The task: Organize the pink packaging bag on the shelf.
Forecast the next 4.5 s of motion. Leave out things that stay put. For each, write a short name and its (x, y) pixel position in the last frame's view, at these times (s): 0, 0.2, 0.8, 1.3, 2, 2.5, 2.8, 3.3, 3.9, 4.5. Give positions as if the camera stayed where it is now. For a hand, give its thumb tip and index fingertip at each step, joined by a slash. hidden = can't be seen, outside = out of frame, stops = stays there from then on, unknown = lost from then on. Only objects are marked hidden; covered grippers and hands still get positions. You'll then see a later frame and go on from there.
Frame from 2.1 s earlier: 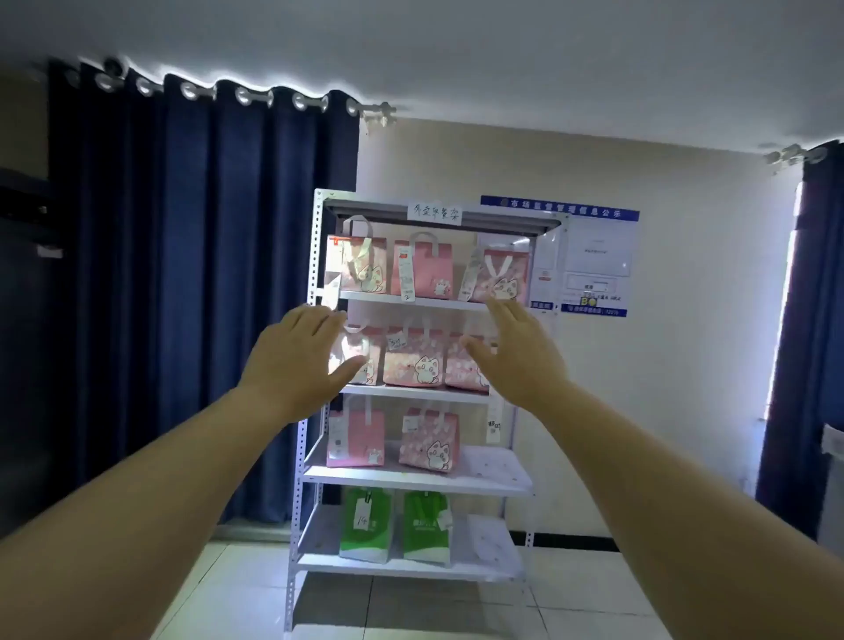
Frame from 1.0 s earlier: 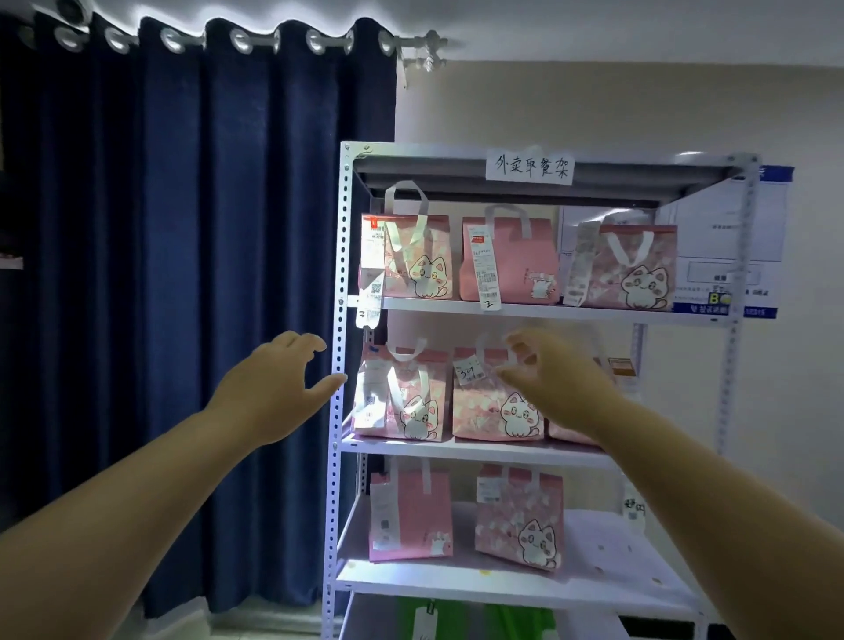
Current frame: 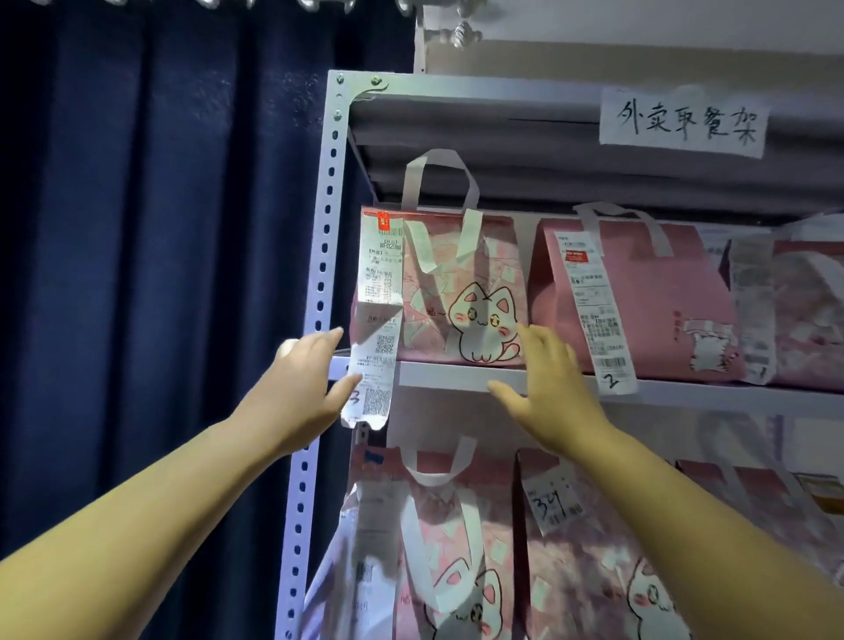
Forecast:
pink cat-print bag with receipt marked 1: (798, 314) (798, 314) (798, 314) (798, 314) (798, 314) (798, 314) (798, 314) (798, 314) (800, 315) (780, 314)
left hand: (359, 368)/(339, 321) (364, 346)/(361, 312) (354, 334)/(365, 317) (393, 339)/(385, 313) (590, 354)/(566, 307) (587, 361)/(571, 328) (622, 346)/(599, 310) (756, 363)/(746, 343) (822, 358)/(793, 325) (760, 367)/(769, 353)
right hand: (490, 377)/(512, 320) (476, 357)/(512, 304) (479, 350)/(504, 305) (521, 344)/(531, 324) (701, 361)/(738, 321) (705, 360)/(733, 320) (742, 352)/(757, 326) outside outside outside

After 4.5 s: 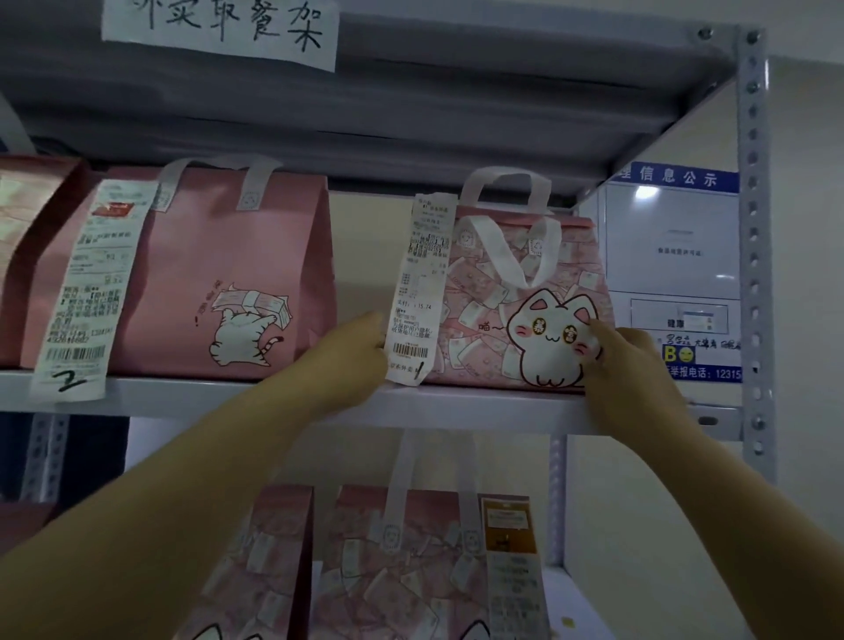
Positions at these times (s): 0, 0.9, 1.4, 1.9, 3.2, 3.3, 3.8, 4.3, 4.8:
pink cat-print bag with handwritten square label: (251, 574) (251, 574) (251, 574) (251, 574) (251, 574) (251, 574) (209, 607) (197, 610) (193, 621)
left hand: (371, 358)/(400, 340) (404, 488)/(402, 456) outside outside outside outside outside outside outside
right hand: (589, 354)/(586, 321) (526, 453)/(531, 419) (304, 639)/(314, 604) outside outside outside outside outside outside

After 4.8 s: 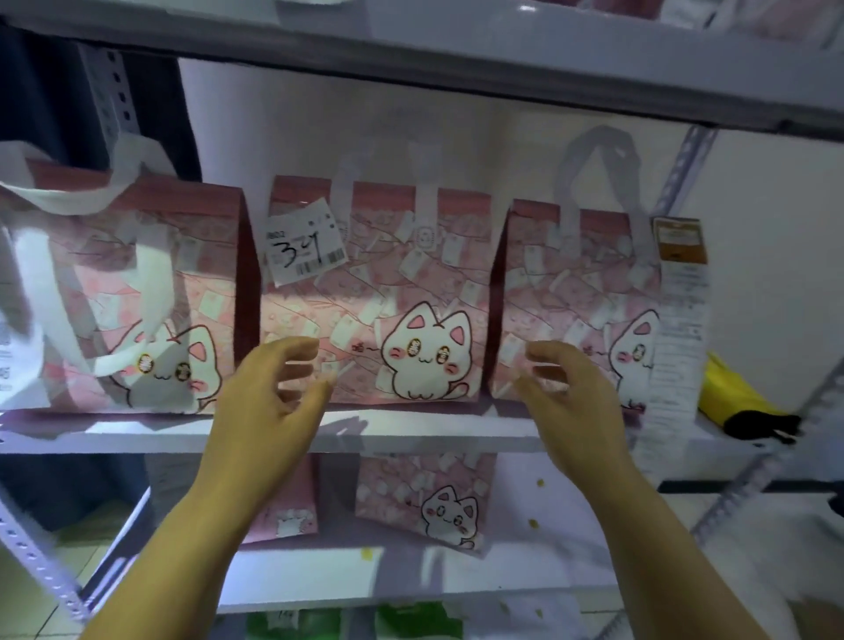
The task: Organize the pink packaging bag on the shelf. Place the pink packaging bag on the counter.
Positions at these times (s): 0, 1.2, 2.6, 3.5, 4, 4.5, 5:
pink cat-print bag with long orange-topped receipt: (587, 303) (586, 309) outside outside outside outside outside
left hand: (335, 372)/(326, 340) (539, 385)/(518, 342) (809, 601)/(821, 551) outside outside outside outside
right hand: (515, 369)/(522, 345) (690, 396)/(677, 376) outside unknown

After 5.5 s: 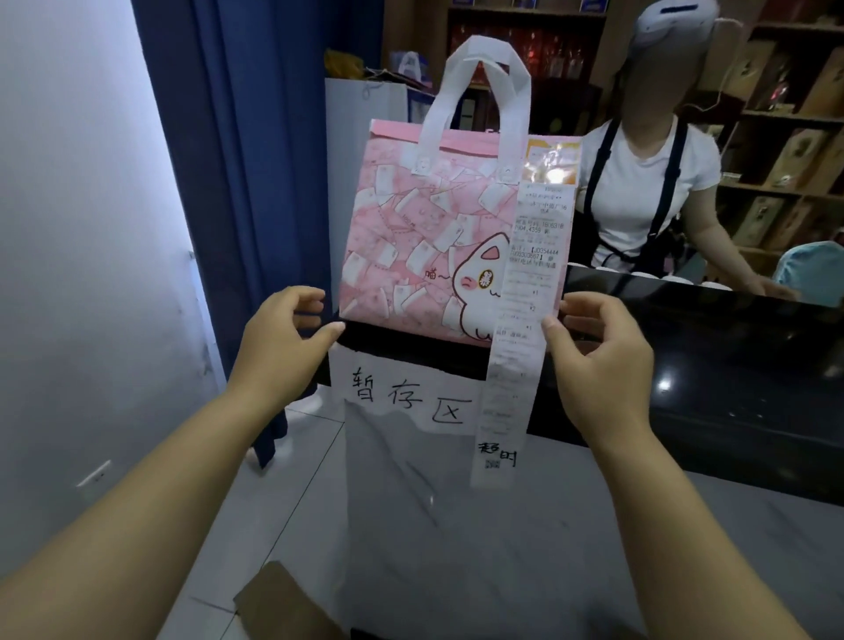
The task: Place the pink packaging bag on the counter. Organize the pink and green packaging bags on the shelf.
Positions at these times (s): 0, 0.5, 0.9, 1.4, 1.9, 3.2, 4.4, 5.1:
left hand: (342, 322)/(326, 292) (162, 548)/(151, 500) unknown
right hand: (545, 316)/(558, 302) (358, 469)/(366, 450) unknown

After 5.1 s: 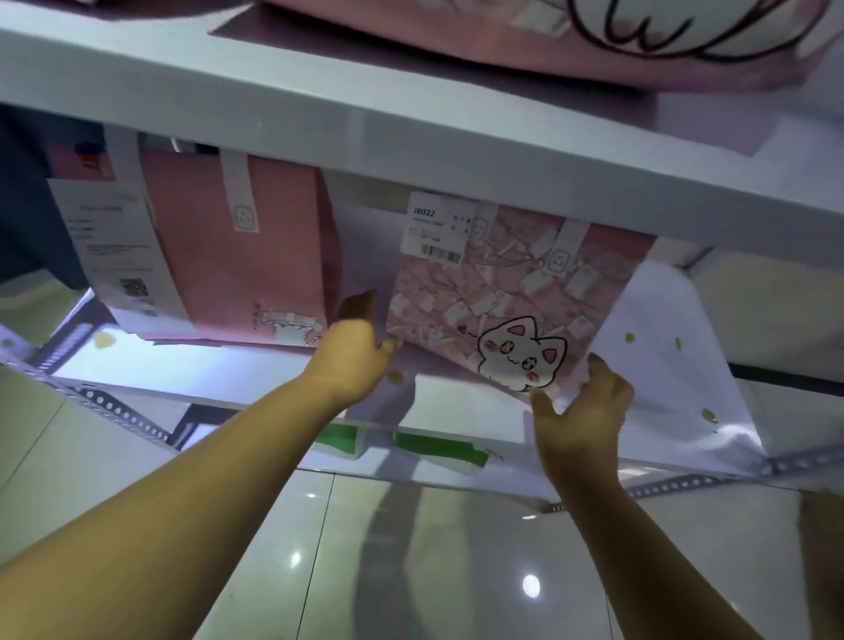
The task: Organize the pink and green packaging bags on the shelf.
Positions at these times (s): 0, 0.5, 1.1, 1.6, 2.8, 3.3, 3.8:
pink cat-print bag with small barcode label: (514, 301) (518, 290) (509, 278) stops
left hand: (394, 335)/(375, 286) (411, 322)/(411, 286) (391, 363)/(385, 335) (299, 476)/(301, 462) (278, 440)/(261, 413) (328, 462)/(328, 449) (407, 466)/(390, 426)
right hand: (532, 396)/(579, 356) (533, 384)/(580, 321) (537, 404)/(555, 376) (371, 484)/(368, 475) (342, 452)/(362, 424) (394, 473)/(394, 463) (466, 480)/(501, 462)

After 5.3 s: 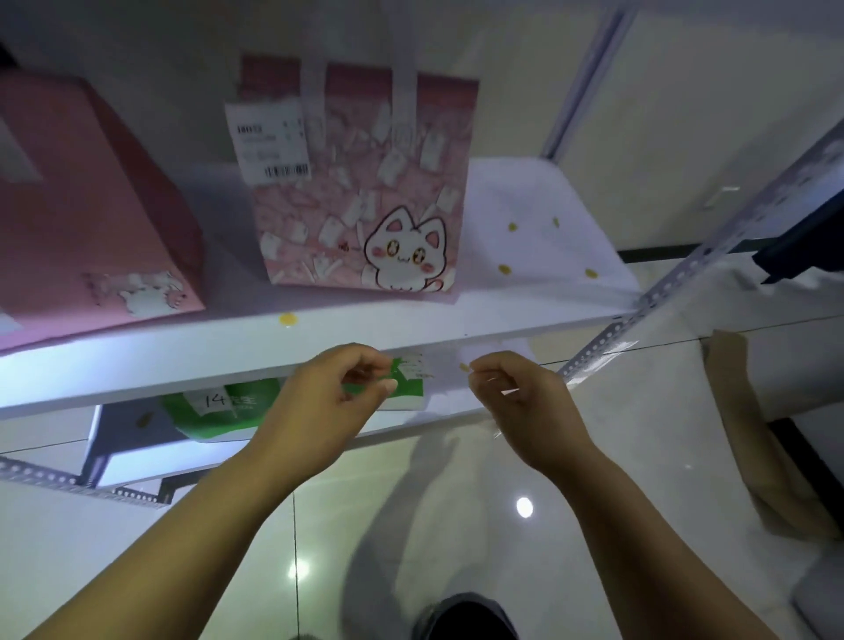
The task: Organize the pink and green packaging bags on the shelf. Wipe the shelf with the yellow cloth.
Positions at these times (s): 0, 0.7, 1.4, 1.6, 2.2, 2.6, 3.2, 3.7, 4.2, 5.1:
right hand: (475, 379)/(468, 374) outside outside outside outside outside outside outside outside outside

